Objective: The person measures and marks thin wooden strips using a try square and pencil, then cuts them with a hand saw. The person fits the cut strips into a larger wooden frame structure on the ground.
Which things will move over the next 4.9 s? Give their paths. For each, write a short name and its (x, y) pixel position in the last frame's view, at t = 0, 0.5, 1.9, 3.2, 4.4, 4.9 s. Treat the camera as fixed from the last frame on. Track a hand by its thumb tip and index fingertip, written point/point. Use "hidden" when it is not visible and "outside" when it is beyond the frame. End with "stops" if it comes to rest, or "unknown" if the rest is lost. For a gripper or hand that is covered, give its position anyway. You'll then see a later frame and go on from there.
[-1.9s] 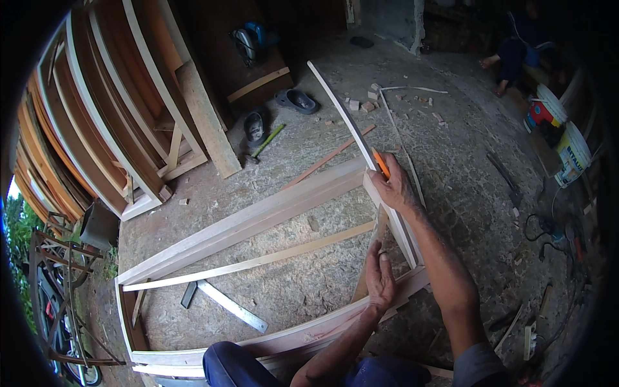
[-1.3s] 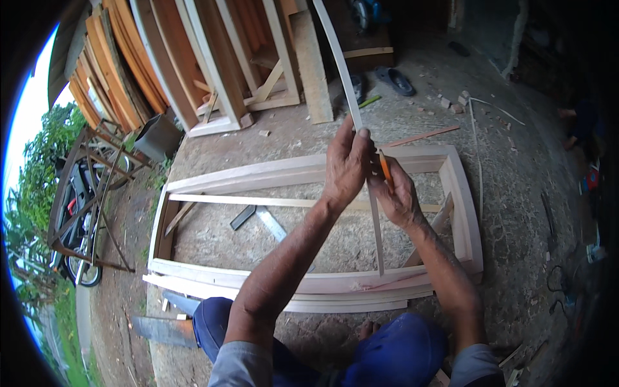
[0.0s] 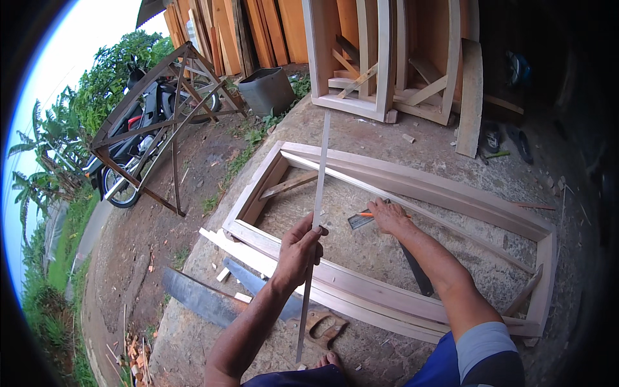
thin pale wooden strip: (315, 227) (330, 210) (420, 186) (408, 193) (330, 211) (338, 198)
orange pencil: (367, 215) (447, 157) (459, 225) (418, 267) (395, 237) (447, 217)
metal try square: (387, 223) (423, 190) (366, 142) (362, 156) (295, 182) (300, 168)
left hand: (318, 228)/(322, 214) (334, 204)/(334, 185) (416, 212)/(420, 204) (402, 210)/(396, 201) (327, 212)/(327, 209) (334, 205)/(334, 202)
right hand: (383, 219)/(374, 207) (439, 172)/(449, 160) (435, 212)/(427, 219) (417, 227)/(413, 222) (401, 252)/(397, 246) (434, 206)/(412, 203)

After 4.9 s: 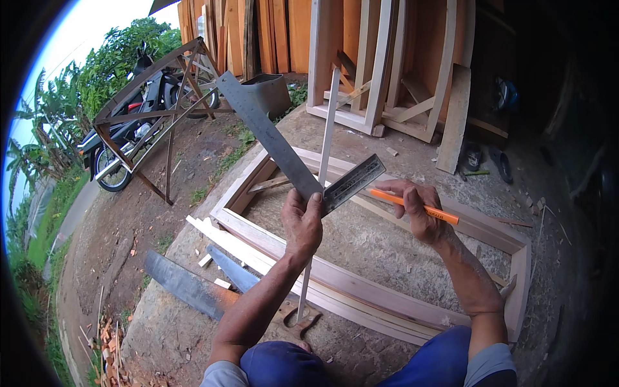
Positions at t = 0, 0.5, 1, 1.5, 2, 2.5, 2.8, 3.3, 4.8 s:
thin pale wooden strip: (320, 189) (336, 191) (342, 193) (348, 194) (338, 258) (326, 244) (350, 232) (343, 235) (354, 231)
orange pencil: (414, 206) (393, 210) (394, 205) (399, 193) (391, 204) (436, 186) (393, 234) (386, 242) (389, 257)
metal try square: (290, 163) (303, 153) (308, 154) (318, 156) (388, 214) (388, 167) (347, 226) (342, 235) (352, 250)
left hand: (317, 194)/(317, 192) (332, 198)/(332, 194) (337, 200)/(338, 195) (341, 207)/(342, 202) (371, 248)/(362, 241) (341, 229)/(343, 221) (334, 237)/(345, 232) (281, 243)/(342, 243) (317, 286)/(347, 251)
right hand: (401, 193)/(384, 196) (363, 205)/(363, 195) (366, 201)/(366, 196) (368, 197)/(364, 191) (391, 199)/(379, 195) (407, 203)/(426, 176) (367, 253)/(376, 225) (362, 262)/(368, 232) (360, 264)/(360, 238)

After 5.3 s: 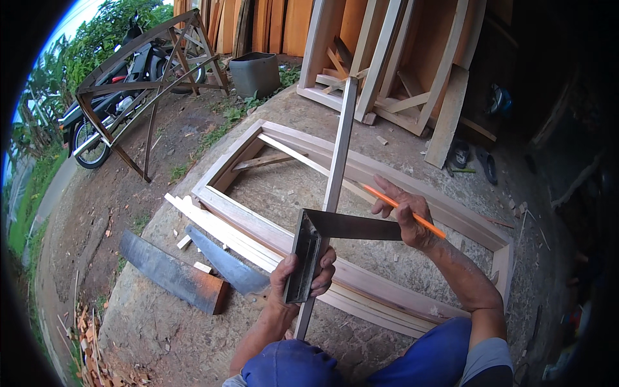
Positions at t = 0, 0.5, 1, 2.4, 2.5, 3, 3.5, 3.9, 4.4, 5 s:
thin pale wooden strip: (329, 208) (335, 210) (321, 208) (173, 293) (175, 299) (172, 295) stops
orange pencil: (404, 211) (394, 215) (398, 207) (370, 242) stops
metal try square: (334, 225) (331, 231) (324, 227) (360, 223) stops
hand saw with wooden handle: (238, 275) (238, 275) (238, 275) (238, 275) (238, 275) (238, 275) (238, 275) (243, 270) (244, 265) (186, 282)
left hand: (288, 257)/(326, 244) (283, 255)/(330, 249) (275, 252)/(317, 241) (171, 282)/(169, 288) (167, 285)/(168, 292) (165, 283)/(161, 283) (162, 282)/(174, 289) stops
right hand: (396, 213)/(372, 190) (371, 226)/(362, 214) (371, 214)/(363, 207) (357, 260)/(339, 248) (333, 294)/(313, 291) (304, 320)/(280, 313) (229, 317)/(220, 301) (310, 315)/(287, 311) (285, 295)/(265, 272) (231, 302)/(221, 277)

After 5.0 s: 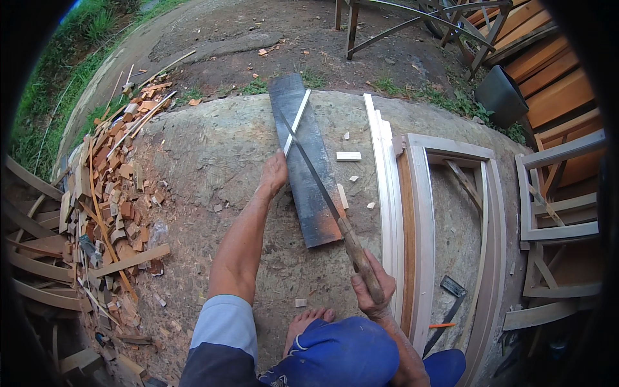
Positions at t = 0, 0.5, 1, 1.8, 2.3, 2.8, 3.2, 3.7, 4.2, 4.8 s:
hand saw with wooden handle: (334, 211) (326, 212) (326, 215) (328, 216) (330, 217) (331, 219) (338, 229) (342, 237) (334, 228) (340, 233)
right hand: (351, 275)/(368, 247) (345, 274)/(358, 247) (346, 278)/(358, 251) (350, 276)/(361, 250) (350, 275)/(363, 249) (353, 278)/(366, 251) (361, 288)/(374, 261) (365, 297)/(379, 271) (355, 288)/(367, 262) (362, 295)/(375, 270)

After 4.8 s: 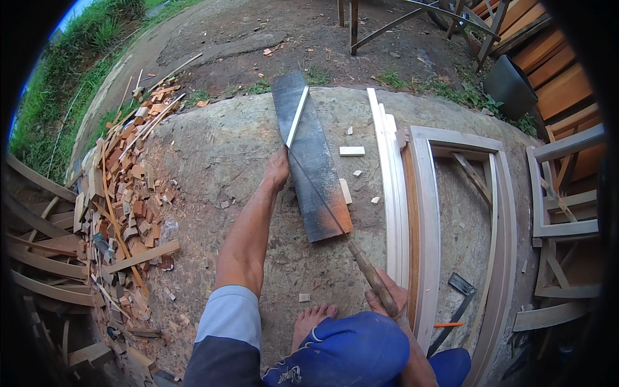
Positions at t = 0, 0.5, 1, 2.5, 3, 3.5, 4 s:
hand saw with wooden handle: (340, 227) (319, 195) (307, 174) (332, 220) (337, 227) (323, 203) (322, 205)
right hand: (362, 290)/(376, 265) (343, 255)/(353, 229) (328, 230)/(337, 204) (349, 269)/(360, 242) (353, 274)/(363, 250) (344, 257)/(353, 232) (341, 259)/(352, 234)

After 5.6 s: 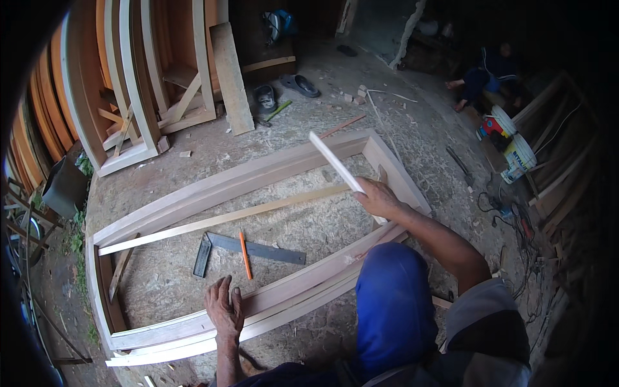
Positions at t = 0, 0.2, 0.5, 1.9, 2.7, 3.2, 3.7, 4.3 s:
thin pale wooden strip: (352, 182) (392, 178) (391, 174) (389, 174) (387, 176) (388, 174) (388, 175) (392, 169)
left hand: (232, 291)/(224, 278) (234, 291)/(225, 281) (229, 290)/(219, 281) (408, 217)/(397, 216) (409, 218)/(399, 214) (410, 218)/(403, 212) (408, 222)/(403, 213) (211, 315)/(204, 307)
right hand: (348, 196)/(349, 185) (396, 186)/(397, 177) (393, 182)/(394, 174) (392, 179)/(391, 168) (388, 181)/(387, 171) (391, 180)/(390, 169) (390, 183)/(391, 169) (398, 170)/(396, 157)

